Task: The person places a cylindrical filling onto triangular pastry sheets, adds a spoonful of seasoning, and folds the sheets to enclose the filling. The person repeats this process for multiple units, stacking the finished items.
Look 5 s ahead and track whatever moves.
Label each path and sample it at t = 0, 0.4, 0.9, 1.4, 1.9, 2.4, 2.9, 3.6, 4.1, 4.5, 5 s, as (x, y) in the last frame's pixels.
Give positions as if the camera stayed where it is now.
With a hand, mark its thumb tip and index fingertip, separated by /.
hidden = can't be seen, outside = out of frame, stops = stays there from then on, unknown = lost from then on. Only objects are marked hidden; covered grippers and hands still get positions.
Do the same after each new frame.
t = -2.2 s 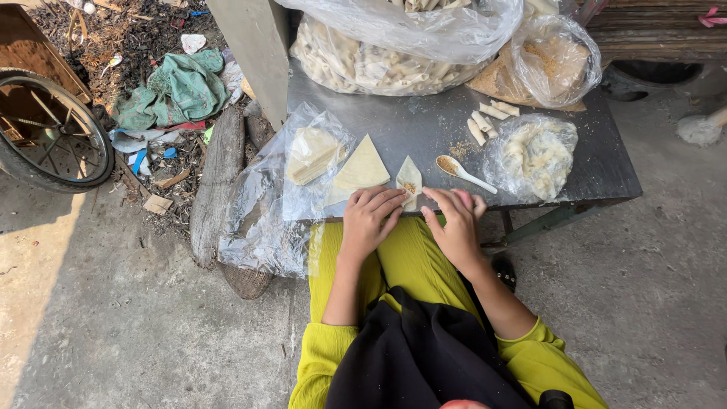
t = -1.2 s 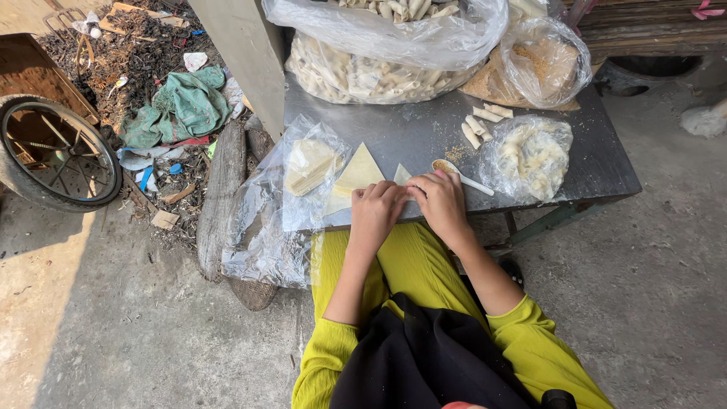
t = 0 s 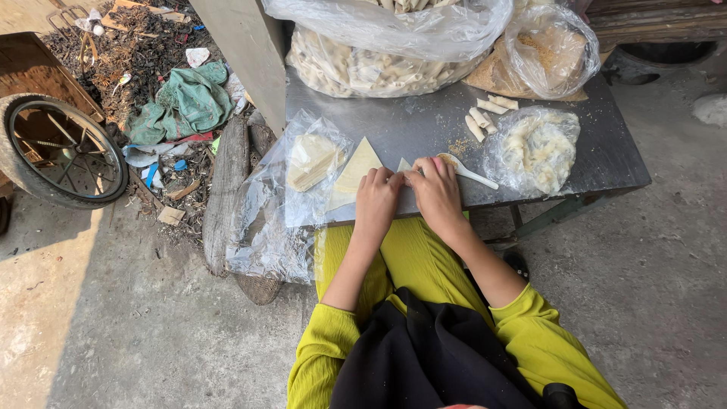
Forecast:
filled pastry sheet roll: (403, 174) (405, 172) (399, 173) (399, 171) (405, 151) hidden hidden hidden hidden hidden hidden
thin triangular pastry sheet: hidden hidden hidden hidden hidden hidden (380, 147) (403, 147) (413, 139) stops
thin triangular pastry sheet: hidden hidden hidden hidden hidden hidden hidden hidden (367, 164) (405, 158) (408, 160)
left hand: (396, 185)/(400, 174) (395, 184)/(400, 176) (402, 179)/(399, 173) (398, 180)/(399, 165) (382, 185)/(385, 166) (354, 194)/(355, 188) (368, 197)/(362, 182) (349, 184)/(347, 178) (371, 183)/(366, 171) (372, 190)/(366, 178) (363, 180)/(359, 174)
right hand: (411, 180)/(406, 174) (409, 178)/(405, 172) (409, 179)/(407, 168) (408, 182)/(409, 163) (421, 158)/(412, 142) (445, 155)/(450, 132) (391, 135)/(392, 130) (413, 162)/(408, 151) (383, 171)/(377, 158) (422, 170)/(423, 162) (420, 194)/(418, 161)

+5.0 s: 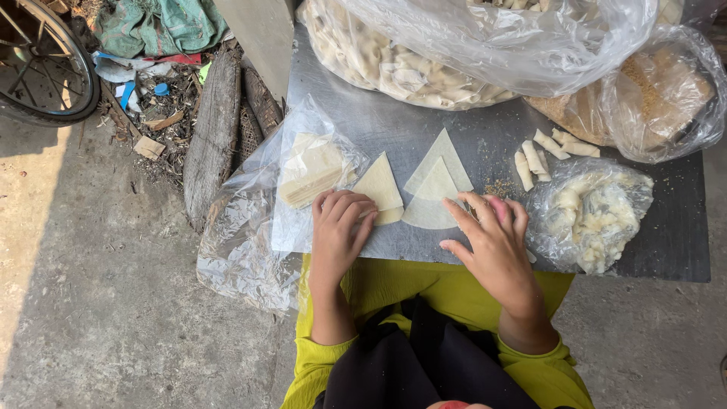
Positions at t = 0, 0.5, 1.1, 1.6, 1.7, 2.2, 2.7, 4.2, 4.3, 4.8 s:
thin triangular pastry sheet: (435, 198) (442, 183) stops
thin triangular pastry sheet: hidden (401, 196) (434, 223) (442, 211) stops
thin triangular pastry sheet: hidden hidden hidden hidden hidden hidden (387, 209) (432, 233) (433, 235) (440, 242)
left hand: (375, 214)/(371, 208) (388, 228)/(382, 206) (383, 224)/(378, 208) (377, 219)/(375, 211) (378, 225)/(375, 213) (382, 226)/(375, 215) (394, 237)/(386, 220) (404, 248)/(408, 241) (404, 251)/(409, 244) (395, 256)/(412, 248)
right hand: (441, 243)/(447, 202) (424, 212)/(421, 200) (458, 252)/(455, 224) (442, 249)/(442, 222) (440, 250)/(440, 223) (438, 250)/(436, 224) (411, 229)/(408, 215) (457, 261)/(451, 251) (456, 266)/(450, 254) (620, 241)/(610, 209)

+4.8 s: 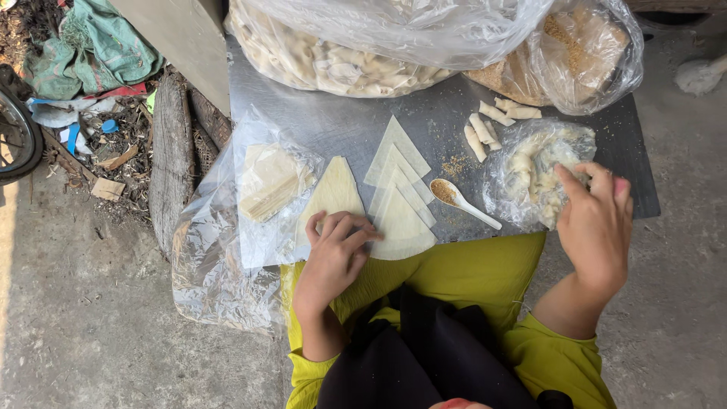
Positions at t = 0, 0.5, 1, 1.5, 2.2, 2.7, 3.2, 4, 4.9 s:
left hand: (363, 252)/(377, 241) (356, 242)/(370, 228) (363, 240)/(371, 229) (363, 243)/(371, 232) (378, 236)/(375, 214) (409, 233)/(375, 190) (399, 264)/(396, 236) (411, 240)/(381, 195) (413, 231)/(375, 187)
right hand: (571, 200)/(556, 171) (564, 201)/(552, 182) (526, 205)/(529, 185) (539, 176)/(539, 170) (520, 182)/(514, 165) (435, 205)/(399, 183) (406, 211)/(408, 201) (408, 206)/(409, 195) (442, 194)/(406, 175)

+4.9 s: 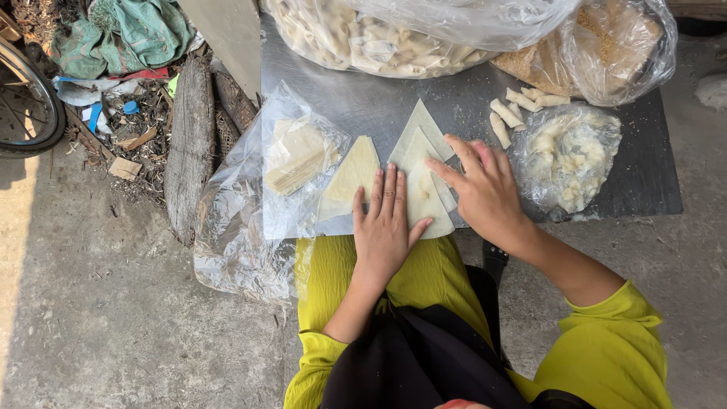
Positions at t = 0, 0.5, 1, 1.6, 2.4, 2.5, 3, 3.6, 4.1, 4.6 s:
left hand: (433, 217)/(397, 172) (432, 216)/(397, 172) (430, 215)/(397, 173) (410, 197)/(401, 165) (412, 196)/(402, 164) (412, 197)/(402, 165) (414, 198)/(403, 164) (412, 200)/(401, 167) (413, 200)/(400, 168) (413, 207)/(403, 176)
right hand: (464, 181)/(429, 160) (459, 212)/(418, 192) (457, 158)/(419, 131) (444, 162)/(408, 135) (467, 148)/(428, 135) (466, 156)/(426, 143) (457, 126)/(425, 102) (444, 135)/(410, 106) (464, 140)/(425, 127) (482, 157)/(472, 129)

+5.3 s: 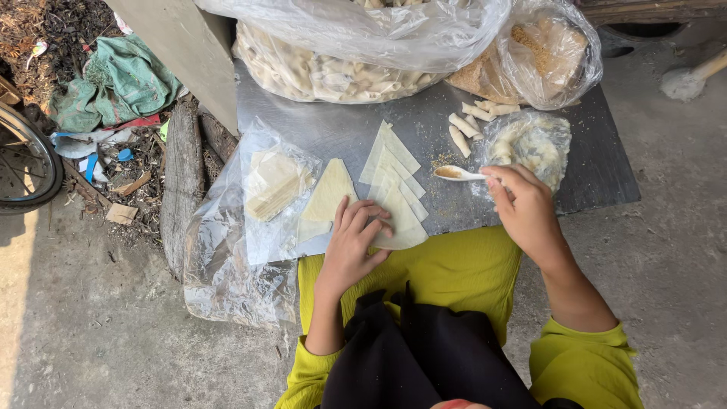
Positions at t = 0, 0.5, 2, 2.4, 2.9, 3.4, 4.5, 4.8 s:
white soup spoon: (463, 175) (534, 42) (449, 199) (419, 228) (420, 227) (419, 225) (450, 188) (450, 188)
right hand: (490, 181)/(484, 168) (563, 58)/(552, 42) (488, 202)/(471, 198) (455, 236)/(442, 227) (454, 237)/(444, 228) (452, 236)/(443, 227) (442, 244)/(442, 236) (412, 250)/(413, 228)

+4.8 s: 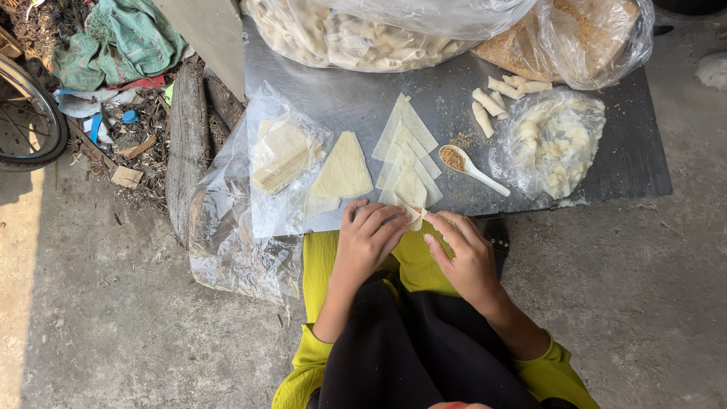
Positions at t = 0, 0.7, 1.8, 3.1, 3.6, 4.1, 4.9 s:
thin triangular pastry sheet: (411, 204) (410, 200) (414, 193) (410, 177) (406, 169) (416, 156) hidden
left hand: (404, 229)/(404, 218) (407, 218)/(405, 207) (399, 208)/(408, 196) (405, 190)/(406, 176) (402, 182)/(404, 166) (403, 180)/(399, 144) (395, 219)/(395, 210)
right hand: (426, 235)/(428, 212) (413, 209)/(415, 202) (423, 205)/(421, 196) (419, 185)/(415, 172) (423, 182)/(417, 161) (419, 164)/(417, 148) (470, 183)/(482, 172)

